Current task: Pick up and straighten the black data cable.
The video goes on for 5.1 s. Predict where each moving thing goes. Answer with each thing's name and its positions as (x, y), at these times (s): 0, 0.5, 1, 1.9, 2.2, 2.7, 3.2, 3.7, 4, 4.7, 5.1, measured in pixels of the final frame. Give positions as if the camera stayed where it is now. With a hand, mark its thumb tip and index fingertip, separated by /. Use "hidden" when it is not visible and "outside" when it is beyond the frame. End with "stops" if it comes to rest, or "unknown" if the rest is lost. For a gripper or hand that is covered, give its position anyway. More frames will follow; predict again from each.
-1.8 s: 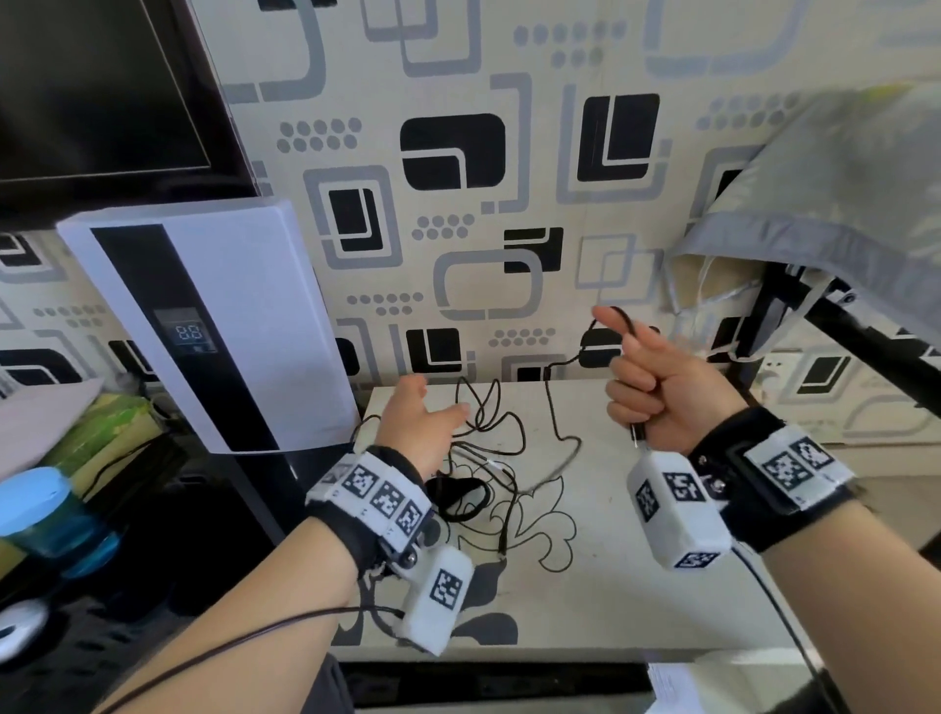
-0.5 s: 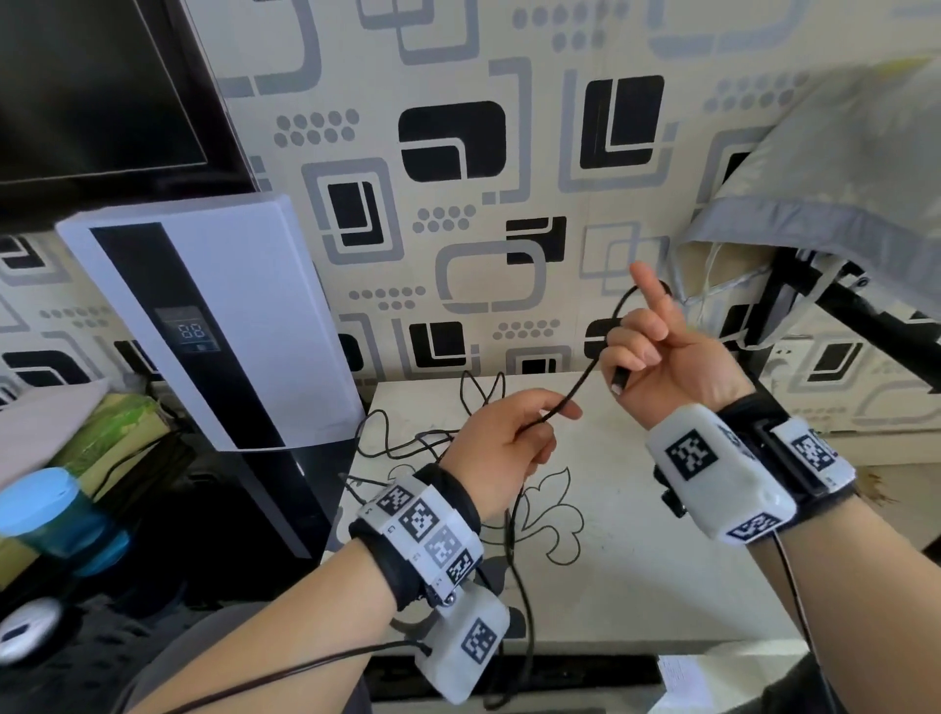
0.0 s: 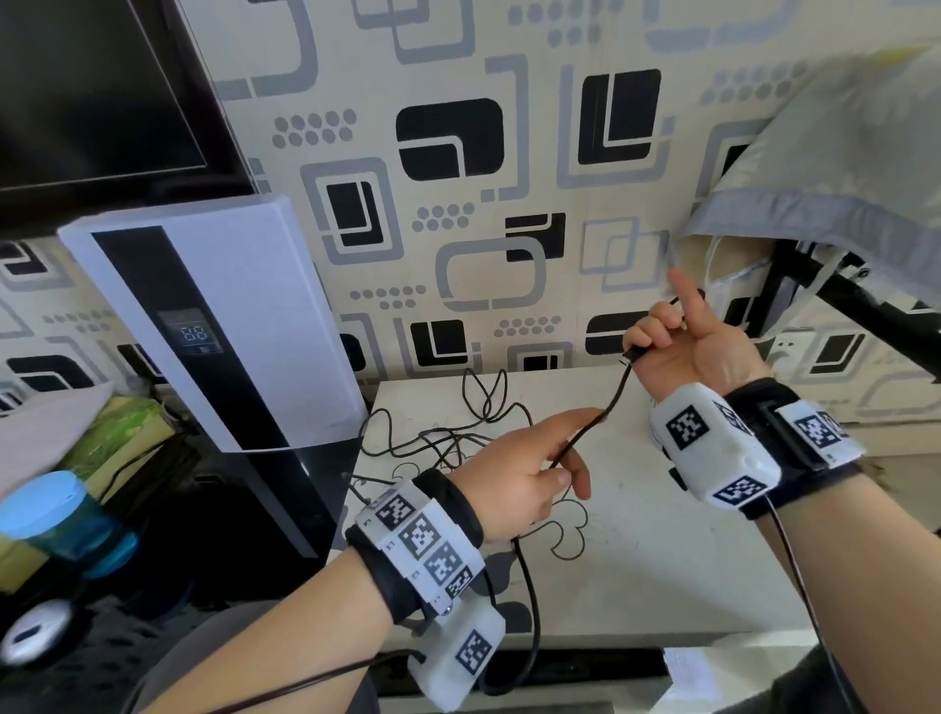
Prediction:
black data cable: (588, 427) (559, 429) (523, 401) (534, 388) (543, 376) (596, 399) (624, 421) (583, 435) (547, 419) (518, 482) (522, 475)
left hand: (556, 466)/(600, 412) (527, 463)/(569, 440) (507, 444)/(553, 413) (518, 451)/(550, 393) (512, 428)/(547, 394) (549, 444)/(595, 399) (572, 460)/(625, 418) (542, 434)/(586, 418) (515, 412)/(535, 382) (537, 381)/(553, 433) (529, 378)/(538, 425)
right hand: (677, 302)/(669, 274) (612, 333)/(588, 311) (549, 383)/(543, 427) (596, 332)/(626, 381) (658, 324)/(681, 339) (684, 320)/(704, 332) (684, 302)/(670, 298) (597, 337)/(585, 364) (534, 401)/(542, 434) (537, 404)/(566, 439) (532, 392)/(545, 433)

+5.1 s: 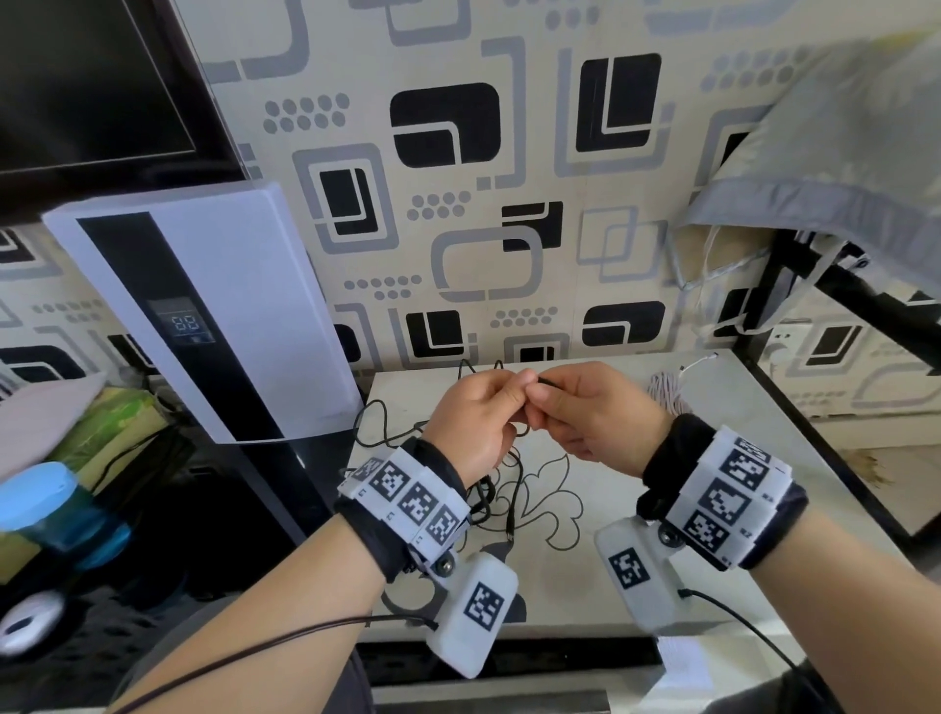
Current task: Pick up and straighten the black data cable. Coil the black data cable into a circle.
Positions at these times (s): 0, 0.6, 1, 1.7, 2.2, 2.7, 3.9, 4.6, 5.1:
black data cable: (518, 465) (508, 467) (527, 430) (543, 375) (543, 375) (597, 377) (576, 401) (519, 402) (529, 414)
left hand: (525, 368)/(533, 416) (518, 361)/(532, 427) (522, 368)/(549, 441) (525, 394)/(549, 406) (537, 384)/(557, 417) (570, 438)/(597, 405) (573, 450)/(604, 444) (496, 379)/(500, 397) (524, 386)/(559, 377)
right hand: (527, 382)/(541, 423) (511, 371)/(546, 421) (520, 380)/(546, 426) (582, 335)/(597, 372) (580, 318)/(578, 332) (659, 298)/(653, 297) (568, 341)/(532, 375) (537, 358)/(525, 418) (556, 348)/(553, 376)

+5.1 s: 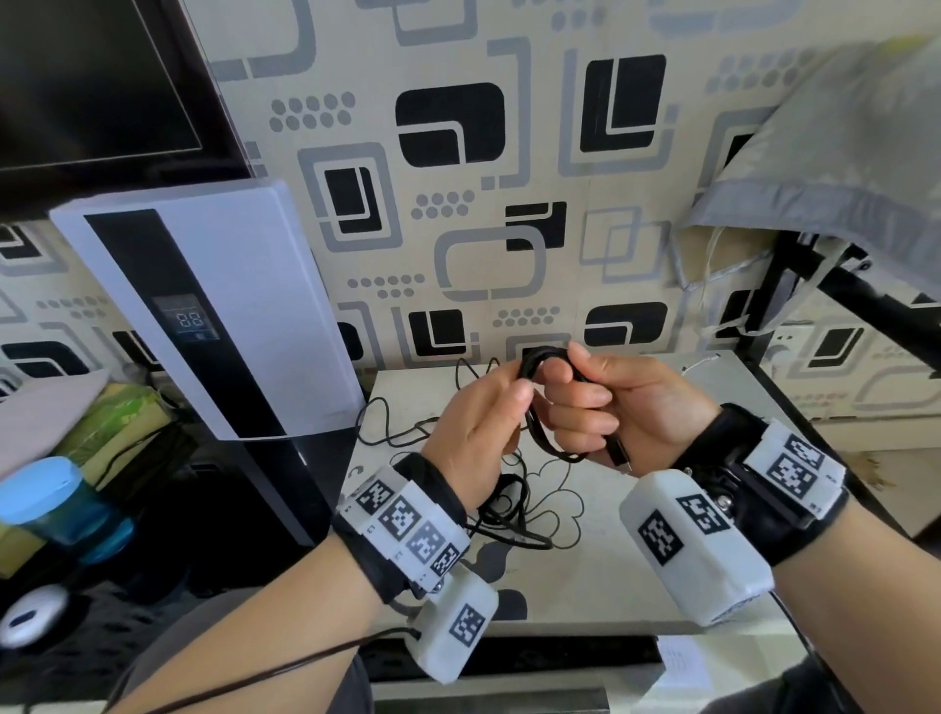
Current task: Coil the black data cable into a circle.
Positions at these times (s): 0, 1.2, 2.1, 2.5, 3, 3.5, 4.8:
black data cable: (532, 412) (614, 358) (584, 397) (532, 397) (513, 415) (509, 409) (549, 371)
left hand: (528, 384)/(562, 376) (557, 429)/(589, 421) (554, 413)/(560, 420) (486, 360)/(501, 374) (490, 360)/(503, 382) (490, 365)/(509, 389) (528, 370)/(537, 404)
right hand: (559, 347)/(556, 374) (677, 299)/(688, 297) (660, 287)/(610, 324) (545, 338)/(515, 409) (514, 431)/(522, 454) (527, 402)/(544, 432) (600, 309)/(613, 351)

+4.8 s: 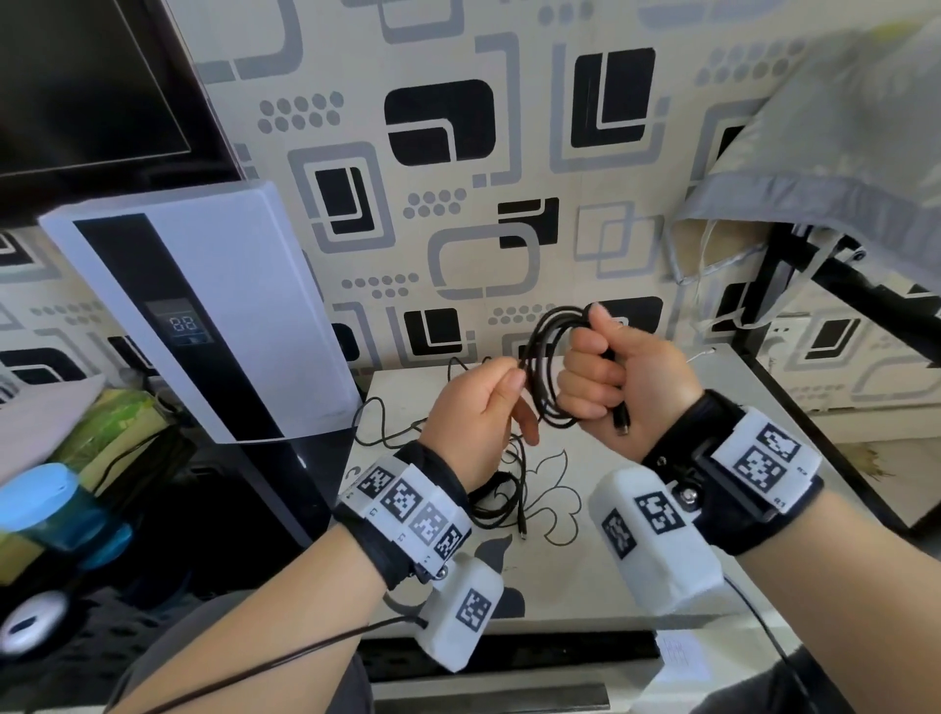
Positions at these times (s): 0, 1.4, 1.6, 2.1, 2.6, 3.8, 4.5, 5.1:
black data cable: (541, 368) (624, 360) (607, 376) (552, 439) (510, 424) (526, 416) (534, 391) (618, 315)
left hand: (520, 367)/(530, 402) (557, 446)/(604, 439) (566, 439)/(598, 437) (538, 420)/(539, 423) (513, 375)/(498, 380) (516, 371)/(520, 394) (530, 359)/(553, 411) (514, 389)/(528, 407)
right hand: (591, 305)/(604, 347) (667, 294)/(666, 295) (625, 313)/(621, 315) (523, 418)/(517, 430) (518, 356)/(530, 436) (553, 320)/(563, 383) (584, 301)/(591, 359) (683, 261)/(684, 278)

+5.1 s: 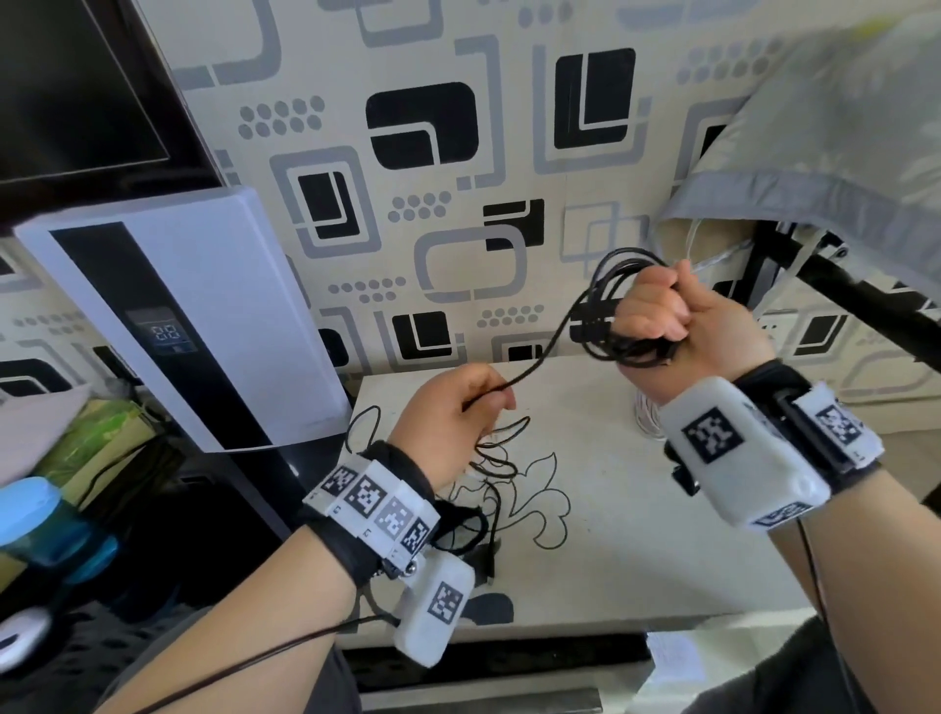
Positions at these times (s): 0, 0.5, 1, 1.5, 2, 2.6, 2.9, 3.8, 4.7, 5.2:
black data cable: (600, 317) (628, 315) (605, 351) (535, 432) (500, 420) (498, 409) (493, 420) (617, 324) (616, 347) (555, 407)
left hand: (498, 393)/(512, 411) (520, 425)/(552, 411) (532, 424)/(576, 409) (509, 424)/(527, 404) (493, 390)/(503, 367) (473, 339)/(525, 390) (474, 338)/(500, 390) (533, 436)/(571, 422) (524, 490)/(599, 468) (499, 459)/(545, 446)
right hand: (664, 261)/(663, 278) (698, 273)/(700, 271) (627, 291)/(622, 293) (514, 407)/(511, 417) (493, 364)/(502, 435) (537, 319)/(530, 387) (528, 319)/(522, 391) (692, 268)/(699, 299) (653, 289)/(662, 299) (529, 363)/(542, 383)

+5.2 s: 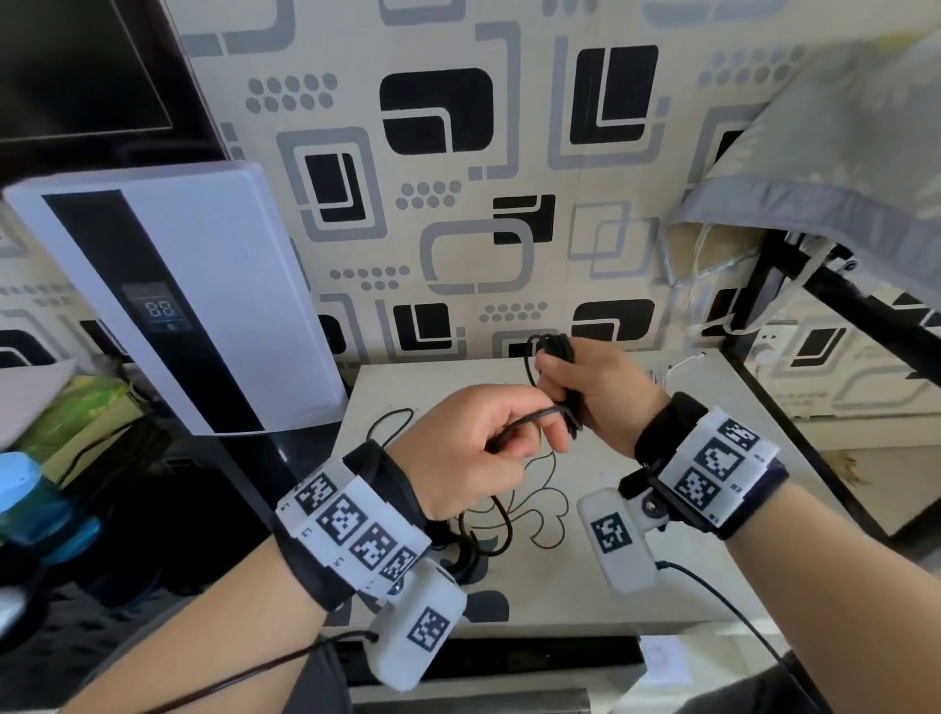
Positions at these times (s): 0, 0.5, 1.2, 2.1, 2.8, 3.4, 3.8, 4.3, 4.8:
black data cable: (566, 405) (520, 429) (529, 448) (672, 307) (680, 311) (633, 349) (585, 399) (525, 423) (532, 449)
left hand: (508, 455)/(555, 444) (472, 398)/(505, 399) (456, 343)/(482, 354) (496, 397)/(491, 429) (536, 429)/(560, 429) (563, 457)/(591, 440) (532, 438)/(564, 421) (484, 379)/(499, 391) (483, 368)/(477, 393)
right hand: (539, 359)/(552, 380) (506, 360)/(537, 437) (525, 393)/(574, 439) (736, 264)/(746, 294) (766, 292)/(759, 294) (672, 293)/(652, 301) (569, 342)/(563, 359) (524, 398)/(522, 437) (543, 394)/(585, 428)

